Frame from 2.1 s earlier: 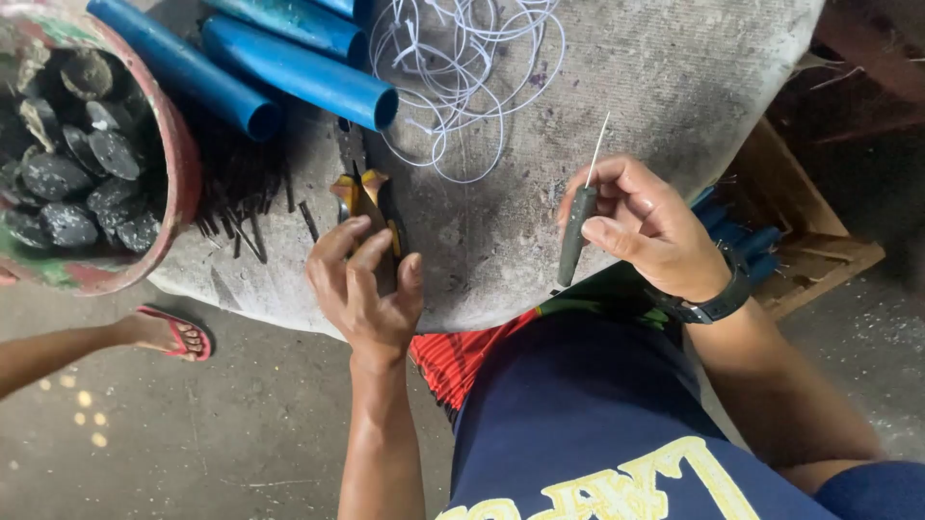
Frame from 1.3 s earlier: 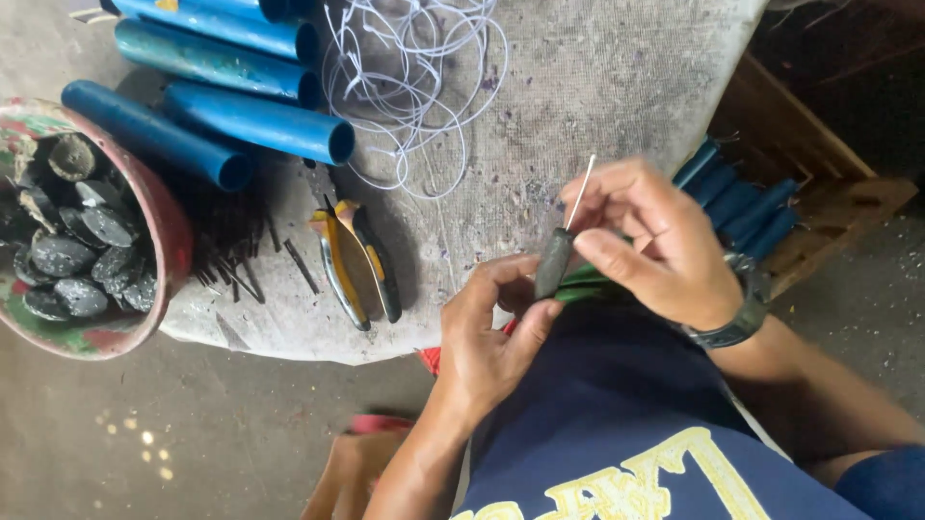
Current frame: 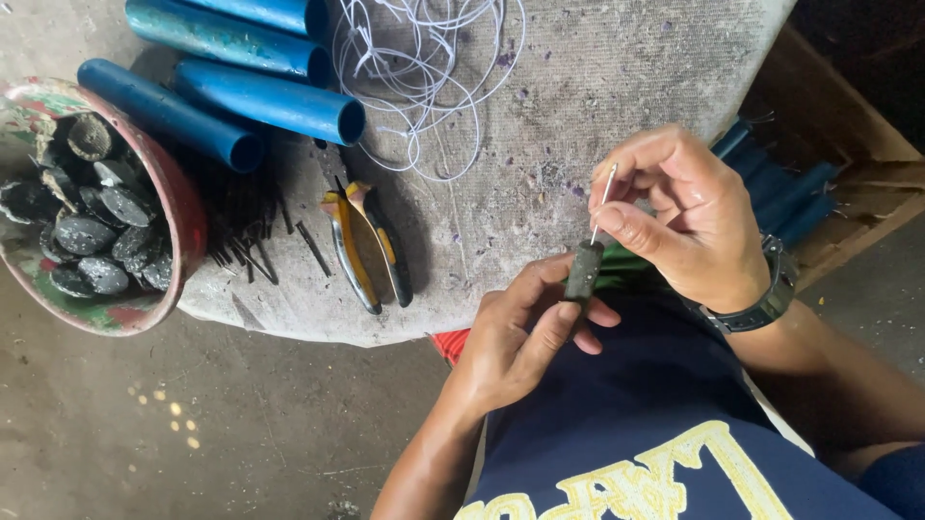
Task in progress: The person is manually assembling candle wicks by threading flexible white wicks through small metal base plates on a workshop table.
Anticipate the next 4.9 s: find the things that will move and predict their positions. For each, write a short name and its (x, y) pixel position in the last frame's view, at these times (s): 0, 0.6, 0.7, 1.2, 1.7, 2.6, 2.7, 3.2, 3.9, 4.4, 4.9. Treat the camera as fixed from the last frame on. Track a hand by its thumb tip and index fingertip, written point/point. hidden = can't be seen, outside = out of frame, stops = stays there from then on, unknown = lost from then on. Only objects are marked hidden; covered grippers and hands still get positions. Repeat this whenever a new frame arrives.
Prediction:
dark-handled needle tool: (585, 266) (579, 271) (576, 272) (572, 264) (569, 262) (567, 256) (563, 259) (561, 262) (566, 272) (543, 272) (526, 272)
left hand: (575, 310)/(589, 263) (562, 302)/(585, 261) (558, 298)/(585, 260) (574, 299)/(574, 259) (572, 292)/(560, 241) (572, 281)/(572, 242) (564, 280)/(580, 251) (565, 283)/(574, 266) (574, 296)/(567, 255) (536, 293)/(538, 255) (517, 282)/(500, 249)
right hand: (597, 214)/(617, 188) (596, 210)/(609, 190) (594, 210)/(603, 193) (595, 208)/(583, 198) (578, 222)/(554, 212) (582, 207)/(565, 221) (590, 207)/(569, 227) (598, 198)/(542, 183) (618, 195)/(590, 238) (600, 209)/(567, 232) (587, 238)/(560, 241)

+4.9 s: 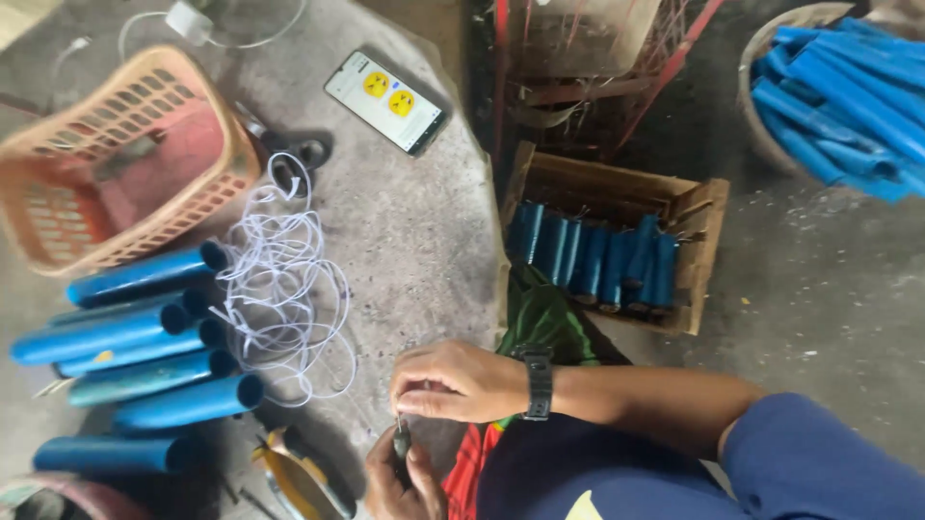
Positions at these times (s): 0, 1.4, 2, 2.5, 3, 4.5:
dark-handled needle tool: (402, 441) (372, 480) (353, 493) (351, 500) (336, 511) (363, 469)
round black disc: hidden hidden hidden hidden (198, 457) (354, 454)
left hand: (412, 448)/(398, 427) (381, 479)/(364, 464) (358, 508)/(352, 476) (355, 519)/(355, 483) outside/(328, 492) (360, 472)/(358, 460)
right hand: (398, 404)/(399, 410) (427, 378)/(424, 385) (206, 434)/(199, 414) outside (201, 465)/(185, 446) (310, 363)/(303, 358)

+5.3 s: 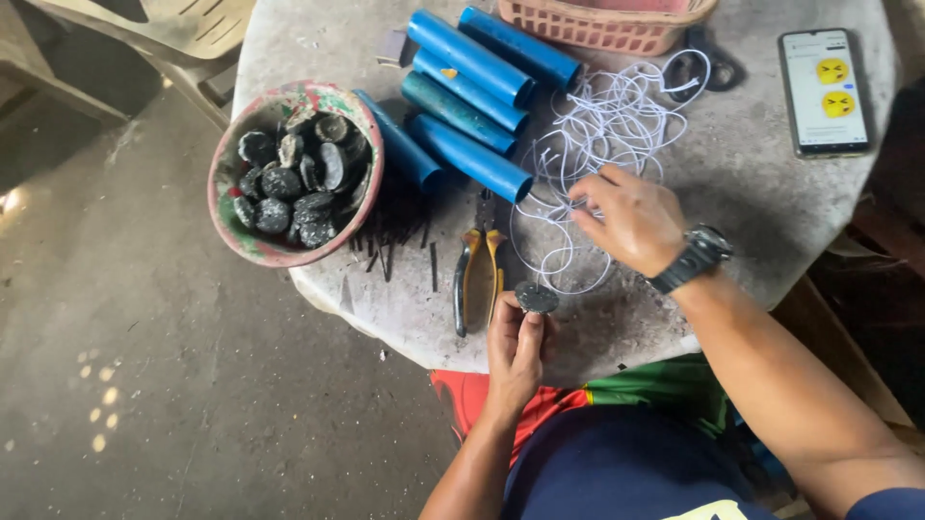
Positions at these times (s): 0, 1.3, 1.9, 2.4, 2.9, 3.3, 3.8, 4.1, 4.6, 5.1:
dark-handled needle tool: hidden hidden hidden hidden hidden (610, 320) (611, 338) (524, 329) (402, 317) (304, 307)
round black disc: (536, 298) (615, 304) (589, 292) (589, 311) (584, 308) (625, 295) (626, 295) (632, 285) (626, 289) (619, 292)
white string loop: (575, 253) (715, 275) (725, 258) (711, 298) (647, 300) (688, 324) (691, 330) (690, 313) (682, 324) (673, 328)
left hand: (533, 310)/(538, 310) (610, 316)/(608, 324) (589, 306)/(581, 317) (587, 322)/(582, 334) (577, 318)/(571, 330) (606, 325)/(619, 324) (619, 341)/(620, 347) (474, 287)/(474, 291) (307, 232)/(271, 235) (271, 249)/(285, 260)
right hand: (576, 214)/(572, 200) (802, 201)/(773, 193) (875, 208)/(870, 203) (801, 269)/(773, 268) (660, 301)/(649, 281) (633, 302)/(619, 285) (631, 297)/(621, 283) (640, 286)/(635, 274) (633, 294)/(629, 282) (630, 296)/(621, 283)

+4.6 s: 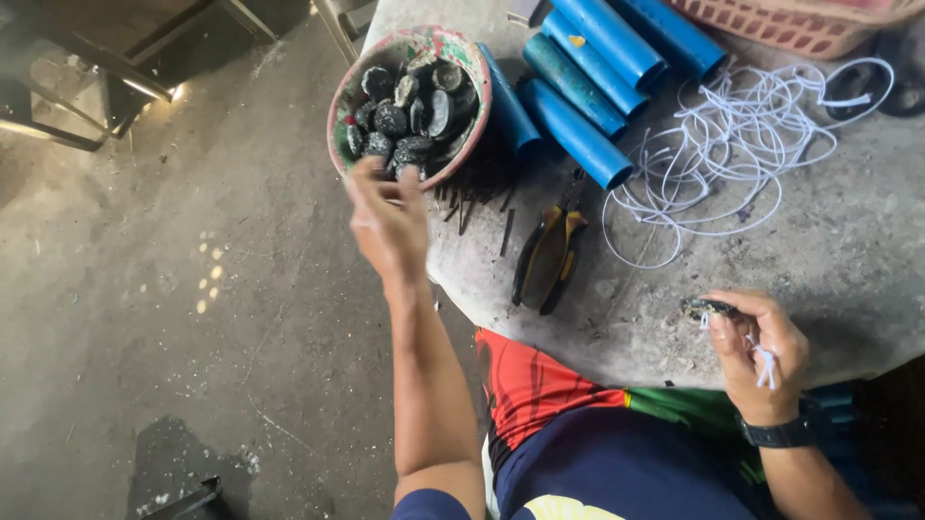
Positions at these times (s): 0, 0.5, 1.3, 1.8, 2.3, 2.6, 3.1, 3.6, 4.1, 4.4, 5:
dark-handled needle tool: (471, 272) (385, 238) (459, 135) (431, 133) (406, 138) (363, 124) (437, 137) (416, 133) (397, 130) (405, 125) (422, 112)
red and green bowl of discs: (409, 110) (398, 112) outside outside (394, 10) (405, 32) stops
blue plastic tube: (509, 104) (509, 104) (509, 104) (509, 104) (509, 104) (509, 104) (509, 104) (495, 92) (456, 82) stops
white string loop: (763, 361) (750, 362) (738, 365) (753, 362) (759, 357) stops
left hand: (408, 168)/(376, 162) (371, 177)/(380, 191) (462, 30)/(462, 59) (413, 25)/(424, 60) (387, 75)/(401, 82) (376, 122)/(385, 134) (452, 147)/(445, 151) (530, 141)/(492, 83) (410, 130)/(396, 124) (488, 156)/(450, 148) (429, 127)/(430, 125)

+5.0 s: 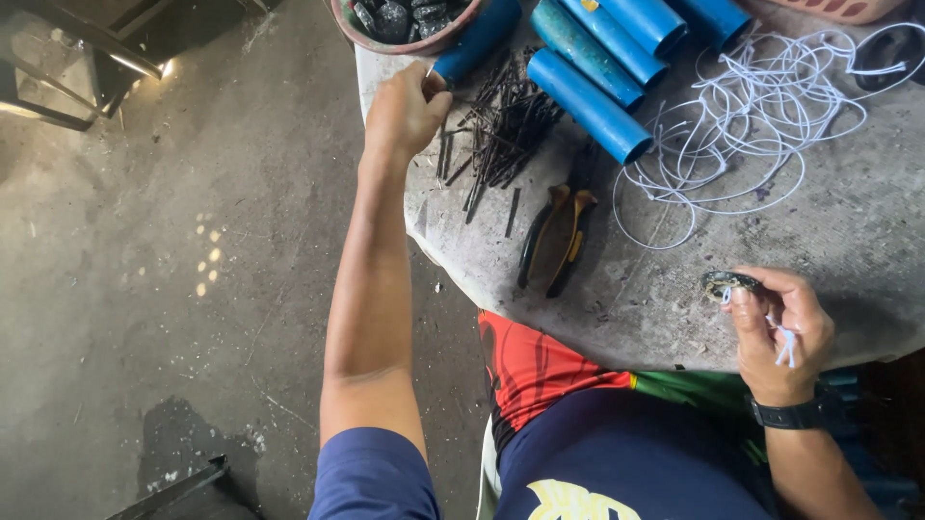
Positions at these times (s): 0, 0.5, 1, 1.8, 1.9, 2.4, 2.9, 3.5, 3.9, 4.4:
dark-handled needle tool: (431, 82) (415, 113) (401, 141) hidden hidden hidden hidden hidden (469, 266) hidden
round black disc: (731, 283) (730, 284) (727, 283) (704, 280) (696, 281) (697, 279) (697, 288) (672, 400) (489, 199) (543, 218)
white string loop: (785, 341) (783, 341) (781, 340) (785, 311) (782, 311) (794, 324) (796, 338) (745, 331) (649, 226) (567, 137)
thin dark stick: hidden hidden hidden (671, 277) (686, 278) (693, 285) (697, 298) (674, 401) hidden hidden
left hand: (438, 99)/(439, 97) (498, 174)/(496, 148) (467, 123)/(476, 121) (661, 274)/(661, 265) (672, 276)/(669, 274) (686, 278)/(671, 277) (694, 295)/(672, 269) (657, 391)/(654, 395) (470, 217)/(477, 211) (538, 214)/(534, 206)
right hand: (741, 288)/(747, 271) (737, 289)/(744, 272) (737, 288)/(743, 271) (724, 269)/(718, 251) (722, 271)/(715, 250) (728, 292)/(714, 254) (726, 307)/(711, 266) (828, 273)/(762, 241) (789, 295)/(748, 264) (808, 307)/(784, 287)

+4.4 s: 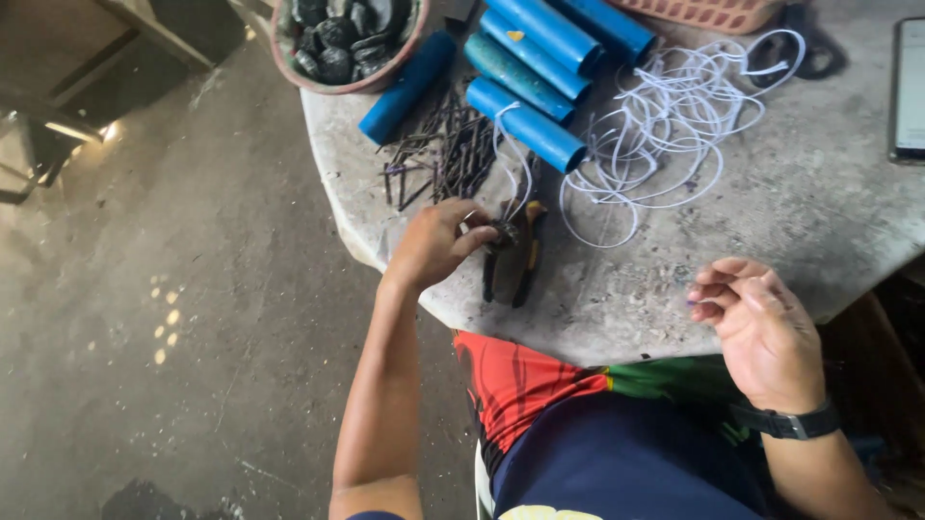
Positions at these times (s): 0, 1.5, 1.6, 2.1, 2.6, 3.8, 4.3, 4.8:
dark-handled needle tool: hidden (430, 260) (422, 264) hidden hidden hidden hidden (576, 274)
round black disc: hidden hidden hidden (301, 39) (623, 216) (647, 271) (615, 278) (579, 270)
left hand: (493, 230)/(489, 223) (426, 262)/(440, 260) (417, 263)/(434, 263) (416, 261)/(431, 263) (480, 263)/(501, 247) (635, 282)/(636, 291) (606, 297)/(615, 304) (572, 280)/(583, 291)
right hand: (747, 283)/(724, 268) (328, 58)/(324, 42) (306, 63)/(316, 46) (312, 28)/(321, 38) (647, 221)/(638, 213) (658, 287)/(661, 284) (625, 292)/(626, 287) (598, 195)/(598, 184)

